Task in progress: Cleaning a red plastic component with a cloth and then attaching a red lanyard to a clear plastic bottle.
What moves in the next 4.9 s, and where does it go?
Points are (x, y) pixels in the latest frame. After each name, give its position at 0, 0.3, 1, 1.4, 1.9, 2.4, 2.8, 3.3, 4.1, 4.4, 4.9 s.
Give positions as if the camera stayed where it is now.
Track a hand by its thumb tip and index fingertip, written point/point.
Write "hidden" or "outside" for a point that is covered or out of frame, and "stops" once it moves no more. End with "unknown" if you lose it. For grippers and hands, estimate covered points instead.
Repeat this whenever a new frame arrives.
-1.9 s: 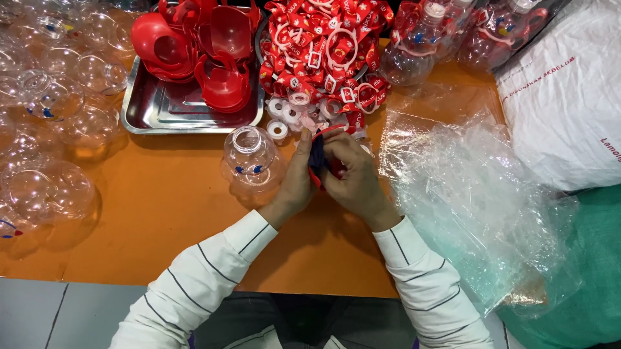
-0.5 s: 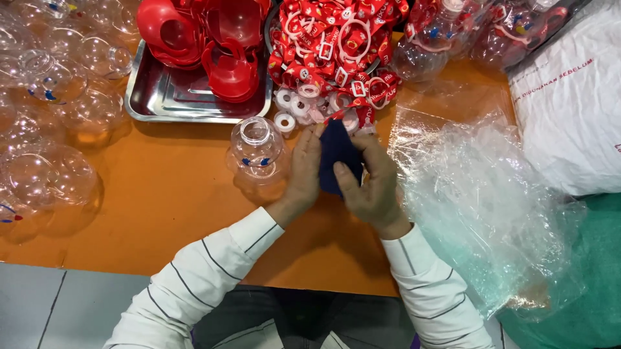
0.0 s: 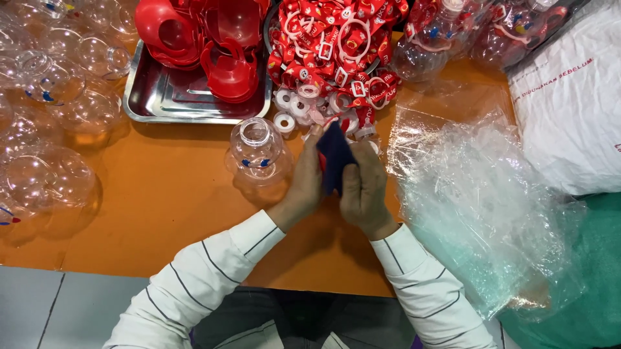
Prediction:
red plastic shell with loop: (325, 153) (326, 147) (322, 149) (335, 147) (354, 144) (340, 152) (333, 152) (347, 163) (344, 166) (344, 167) (336, 168)
dark blue cloth: (336, 157) (327, 164) (328, 167) (346, 148) (391, 131) (359, 144) (341, 152) (379, 133) (368, 145) (367, 144) (347, 155)
left hand: (320, 128)/(339, 137) (311, 128)/(334, 144) (304, 129)/(328, 123) (330, 151)/(337, 114) (362, 164)/(335, 115) (334, 161)/(338, 123) (330, 150)/(340, 119) (328, 142)/(346, 127) (328, 154)/(342, 130) (327, 144)/(340, 125) (333, 146)/(347, 137)
right hand: (351, 166)/(341, 148) (331, 172)/(333, 151) (332, 177)/(333, 168) (349, 152)/(342, 169) (405, 131)/(373, 152) (367, 133)/(341, 162) (339, 158)/(337, 172) (388, 131)/(384, 136) (368, 144)/(371, 154) (366, 144)/(371, 137) (339, 160)/(353, 151)

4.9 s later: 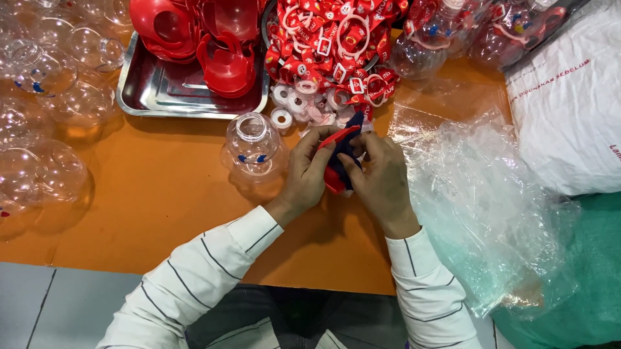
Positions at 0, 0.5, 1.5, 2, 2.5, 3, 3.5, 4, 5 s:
red plastic shell with loop: (335, 163) (331, 156) (320, 151) (328, 148) (326, 156) (327, 146) (351, 145) (353, 139) (360, 125)
dark blue cloth: (345, 150) (336, 153) (323, 151) (326, 164) (328, 156) (340, 159) (393, 127) (349, 125) (375, 120)
left hand: (333, 140)/(346, 132) (319, 134)/(340, 124) (308, 124)/(334, 107) (311, 127)/(337, 117) (313, 126)/(339, 117) (316, 131)/(326, 105) (333, 122)/(340, 112) (326, 120)/(334, 129) (354, 137)/(369, 138)
right hand: (338, 155)/(352, 146) (333, 164)/(329, 152) (315, 156)/(313, 157) (322, 169)/(320, 164) (329, 174)/(321, 159) (320, 178)/(327, 159) (374, 126)/(377, 123) (328, 158)/(330, 115) (383, 132)/(395, 92)

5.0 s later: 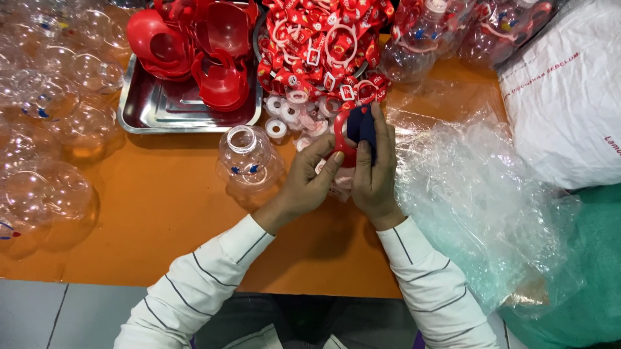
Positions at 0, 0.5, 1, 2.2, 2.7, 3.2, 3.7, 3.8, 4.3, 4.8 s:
red plastic shell with loop: (346, 134) (344, 137) (331, 129) hidden (346, 159) (333, 156) (323, 152) (320, 153) (324, 162) (319, 158)
dark blue cloth: (362, 128) (362, 135) (348, 129) (349, 130) (371, 128) (355, 135) (389, 126) (390, 120) (327, 171) (323, 165)
left hand: (342, 146)/(357, 146) (333, 146)/(348, 137) (321, 134)/(339, 128) (330, 151)/(342, 159) (324, 144)/(342, 155) (312, 138)/(315, 119) (334, 154)/(325, 118) (314, 144)/(319, 116) (313, 139)/(341, 128) (309, 135)/(331, 129)
right hand: (370, 139)/(380, 101) (364, 136)/(370, 100) (341, 154)/(347, 115) (332, 164)/(327, 120) (402, 135)/(383, 137) (366, 140)/(349, 129) (408, 133)/(392, 123) (410, 141)/(397, 130) (330, 174)/(320, 170) (319, 185)/(308, 163)

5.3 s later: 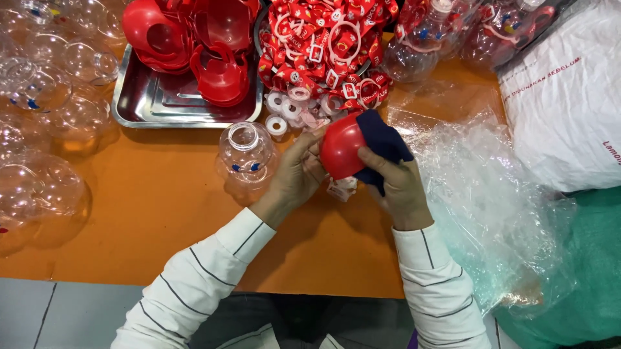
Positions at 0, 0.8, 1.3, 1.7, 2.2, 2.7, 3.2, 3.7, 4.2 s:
red plastic shell with loop: (343, 146) (326, 140) (316, 137) (324, 141) (334, 145) (344, 149) (347, 148) (333, 152) (354, 138)
dark blue cloth: (382, 145) (332, 146) (331, 145) (344, 144) (345, 147) (378, 132) (376, 144) (363, 169) (388, 149)
left hand: (320, 130)/(337, 128) (319, 140)/(329, 135) (326, 142)/(341, 133) (330, 156)/(350, 150) (339, 165)/(346, 184) (319, 149)/(339, 153) (325, 141)/(344, 153) (306, 126)/(321, 130) (329, 134)/(342, 116)
right hand: (350, 146)/(360, 134) (321, 164)/(325, 124) (327, 163)/(328, 123) (342, 161)/(341, 123) (342, 164)/(334, 130) (365, 154)/(357, 128) (376, 151)/(359, 133) (338, 166)/(335, 160) (386, 149)/(378, 125)

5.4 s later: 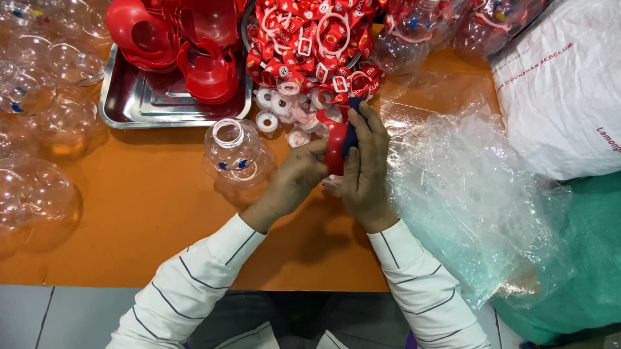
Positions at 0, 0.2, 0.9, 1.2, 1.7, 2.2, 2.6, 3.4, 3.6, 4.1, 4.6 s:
red plastic shell with loop: (337, 141) (342, 139) (357, 141) (349, 135) (336, 143) (329, 137) (319, 139) (333, 156) (323, 150) (330, 149) (321, 149)
dark blue cloth: (353, 126) (360, 127) (371, 135) (358, 140) (366, 135) (363, 147) (332, 164) (330, 172) (324, 176) (332, 163) (331, 138)
left hand: (334, 163)/(354, 141) (344, 175)/(362, 148) (352, 174)/(367, 167) (343, 175)/(361, 167) (328, 165)/(344, 156) (319, 145)/(313, 108) (328, 152)/(309, 108) (318, 149)/(344, 130) (304, 143)/(339, 125) (317, 141)/(335, 125) (292, 128)/(309, 131)
right hand: (356, 148)/(352, 110) (363, 150)/(367, 112) (374, 149)/(361, 145) (357, 149)/(354, 122) (373, 141)/(356, 122) (374, 139)/(351, 133) (339, 148)/(314, 162) (327, 154)/(332, 144) (315, 177)/(311, 167) (323, 168)/(319, 161) (346, 153)/(350, 142)

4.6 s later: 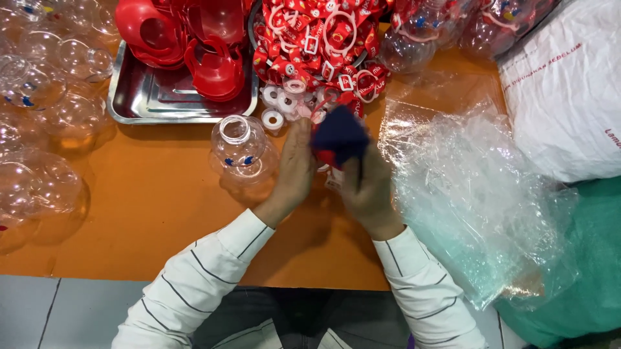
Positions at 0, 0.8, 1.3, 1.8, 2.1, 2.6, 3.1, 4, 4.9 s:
red plastic shell with loop: (328, 148) (321, 123) (304, 96) (358, 140) (356, 147) (315, 177) (308, 194) (289, 163) (282, 132)
dark blue cloth: (340, 136) (336, 124) (336, 144) (321, 149) stops
clear plastic bottle with blue eyes: (242, 152) (242, 152) (242, 152) (242, 152) (242, 152) (239, 151) (263, 170) (254, 162) (283, 130)
left hand: (300, 127)/(316, 131) (311, 130)/(314, 122) (294, 139)/(301, 125) (339, 162)/(347, 157) (328, 169)/(327, 158) (269, 157)/(224, 130) (296, 189)/(269, 150) (281, 170)/(237, 125) (271, 163)/(263, 110)
right hand: (353, 152)/(357, 141) (351, 143)/(347, 107) (344, 141)/(351, 115) (384, 141)/(375, 118) (390, 140)/(375, 138) (345, 160)/(333, 160) (322, 163)/(317, 178) (283, 195)/(301, 141) (282, 171)/(304, 108)

